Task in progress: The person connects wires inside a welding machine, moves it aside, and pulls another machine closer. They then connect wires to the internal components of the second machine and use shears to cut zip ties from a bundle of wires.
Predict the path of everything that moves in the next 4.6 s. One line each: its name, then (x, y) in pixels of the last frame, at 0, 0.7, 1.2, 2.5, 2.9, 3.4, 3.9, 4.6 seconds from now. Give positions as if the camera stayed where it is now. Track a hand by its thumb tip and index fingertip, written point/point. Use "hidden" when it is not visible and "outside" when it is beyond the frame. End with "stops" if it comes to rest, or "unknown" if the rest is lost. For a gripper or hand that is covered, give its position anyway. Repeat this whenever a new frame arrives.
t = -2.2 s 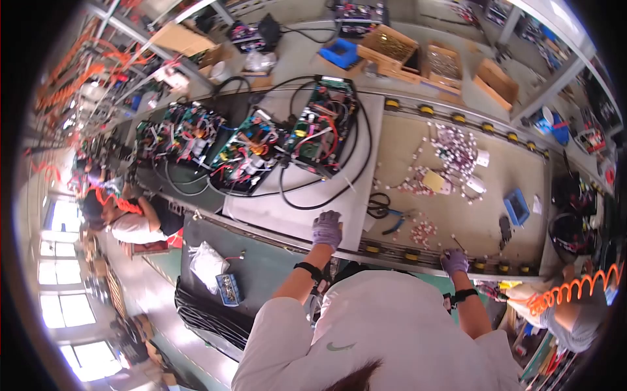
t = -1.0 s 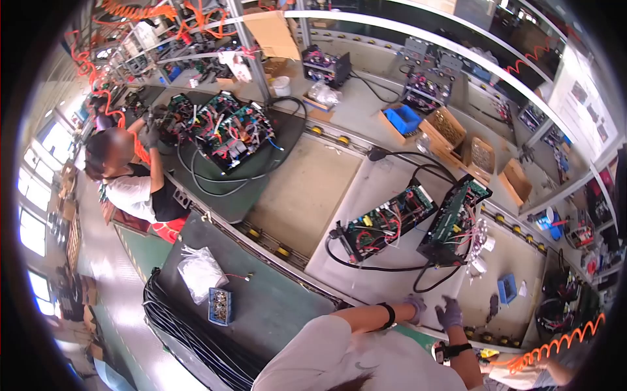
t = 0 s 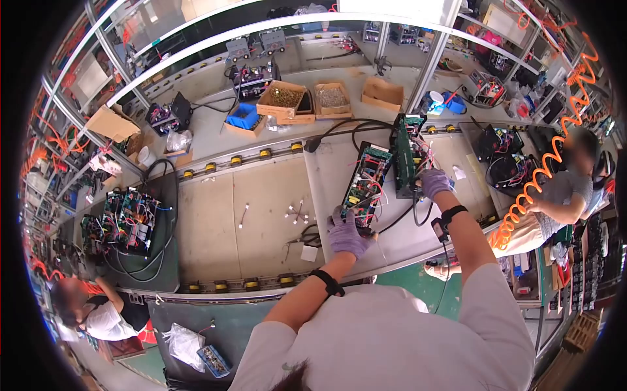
open welding machine with black power cord: (367, 186) (342, 181) (326, 183) (308, 188) (301, 186) stops
open welding machine with black power cord: (411, 156) (386, 208) (366, 218) (354, 227) (354, 227) (349, 223) stops
short wire with white connectors: (243, 215) (243, 215) (243, 215) (243, 215) (243, 215) (244, 216) (259, 210) (298, 196)
left hand: (373, 237)/(352, 209) (316, 223)/(309, 186) (313, 207)/(305, 187) (277, 200)/(275, 194) (249, 221)/(247, 216) (246, 229)/(240, 224) (258, 199)/(261, 195) (302, 202)/(300, 196)
right hand: (417, 182)/(422, 181) (344, 239)/(351, 237) (370, 216)/(372, 210) (321, 176)/(317, 178) (337, 181)/(337, 167) (370, 202)/(368, 193) (335, 194)/(332, 182) (312, 201)/(309, 194)

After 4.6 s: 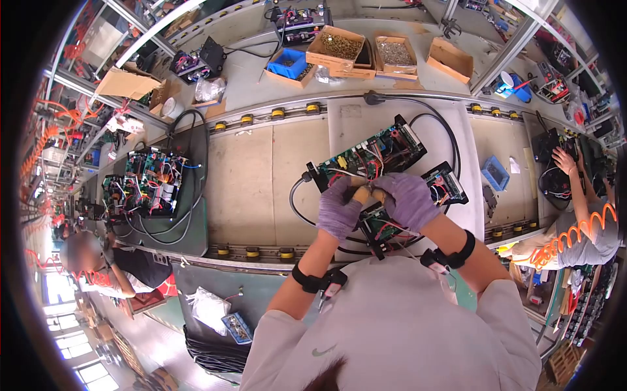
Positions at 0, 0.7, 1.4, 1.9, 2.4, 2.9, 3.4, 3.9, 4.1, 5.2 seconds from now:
left hand: (367, 193)/(364, 183) (334, 165)/(331, 151) (334, 166)/(331, 152) (334, 165)/(331, 152) (336, 167)/(331, 152) (335, 168)/(330, 153) (358, 182)/(368, 163) (356, 186)/(362, 173) (334, 175)/(327, 156) (331, 174)/(325, 156)
right hand: (379, 193)/(376, 183) (365, 162)/(371, 158) (364, 160)/(368, 153) (362, 157)/(366, 154) (362, 154)/(359, 143) (366, 153)/(363, 144) (386, 157)/(389, 153) (380, 156)/(384, 150) (375, 158)/(383, 153) (371, 159)/(391, 152)

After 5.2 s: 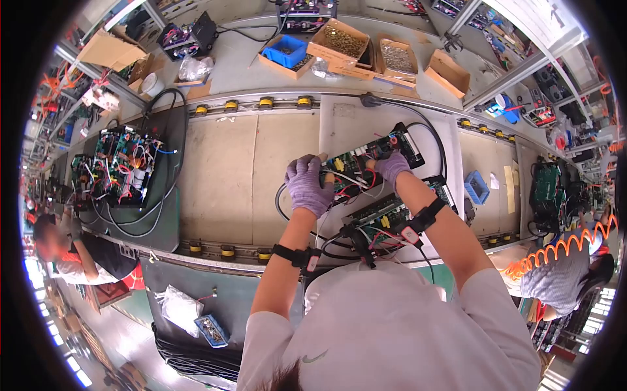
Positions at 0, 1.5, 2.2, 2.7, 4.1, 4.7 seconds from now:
open welding machine with black power cord: (364, 164) (384, 174) (307, 163) (301, 169) stops
open welding machine with black power cord: (401, 218) (399, 213) (319, 212) (278, 213) (339, 207) (339, 207)
light grey work pallet: (389, 181) (406, 192) (378, 184) (354, 186) stops
short wire with white connectors: hidden hidden hidden (432, 191) (423, 210) hidden
left hand: (329, 177)/(324, 157) (390, 240)/(384, 215) (294, 225)/(278, 208) (258, 222)/(242, 208) (355, 237)/(350, 215) (354, 260)/(354, 249)
right hand: (367, 164)/(387, 158) (441, 200)/(441, 189) (403, 215)/(397, 198) (439, 194)/(436, 191) (434, 226)/(430, 218) (362, 262)/(359, 252)

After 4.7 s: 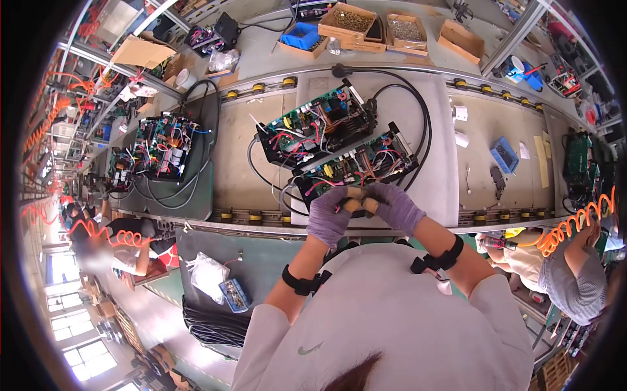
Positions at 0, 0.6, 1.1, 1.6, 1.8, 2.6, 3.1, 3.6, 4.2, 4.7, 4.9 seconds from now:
left hand: (357, 202)/(357, 191) (326, 176)/(320, 156) (328, 192)/(334, 183) (328, 192)/(334, 183) (328, 192)/(334, 183) (328, 192)/(333, 182) (328, 191)/(333, 183) (350, 197)/(338, 178) (339, 184)/(342, 164) (339, 185)/(350, 169) (338, 184)/(350, 169)
right hand: (366, 205)/(365, 196) (360, 163)/(363, 163) (354, 167)/(359, 165) (352, 165)/(356, 162) (352, 166)/(355, 163) (354, 165)/(357, 152) (354, 162)/(348, 147) (382, 177)/(382, 166) (376, 171)/(376, 160) (370, 176)/(370, 167) (369, 177)/(370, 169)

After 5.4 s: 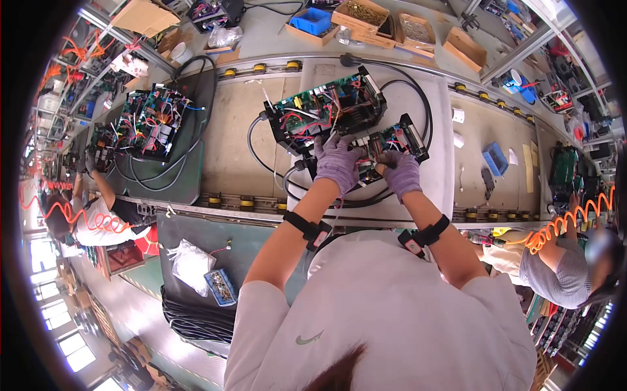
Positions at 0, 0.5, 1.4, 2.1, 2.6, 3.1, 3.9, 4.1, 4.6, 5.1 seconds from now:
left hand: (350, 168)/(364, 153) (347, 168)/(363, 157) (350, 167)/(361, 154) (351, 168)/(361, 155) (352, 169)/(363, 156) (352, 171)/(362, 155) (353, 172)/(364, 155) (352, 171)/(362, 155) (367, 166)/(362, 129) (317, 210)/(309, 201)
right hand: (378, 167)/(380, 158) (376, 166)/(382, 156) (374, 157)/(387, 147) (369, 157)/(382, 151) (369, 153)/(372, 156) (371, 158)/(374, 156) (367, 157)/(380, 158) (367, 157)/(377, 156) (373, 182)/(370, 163) (394, 194)/(393, 185)

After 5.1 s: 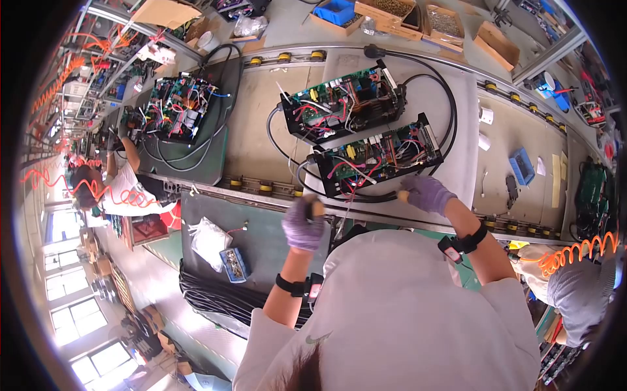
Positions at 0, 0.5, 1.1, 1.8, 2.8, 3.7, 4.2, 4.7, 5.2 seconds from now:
left hand: (321, 203)/(314, 194) (357, 201)/(350, 192) (336, 162)/(327, 146) (344, 213)/(341, 200) (354, 201)/(356, 189) (357, 186)/(356, 180) (351, 214)/(343, 197) (336, 198)/(331, 196) (334, 195)/(327, 195)
right hand: (403, 194)/(403, 185) (364, 182)/(374, 179) (337, 163)/(329, 153) (372, 191)/(368, 185) (385, 186)/(391, 182) (349, 178)/(353, 171) (352, 163)/(350, 158) (352, 192)/(340, 185) (346, 186)/(339, 181)

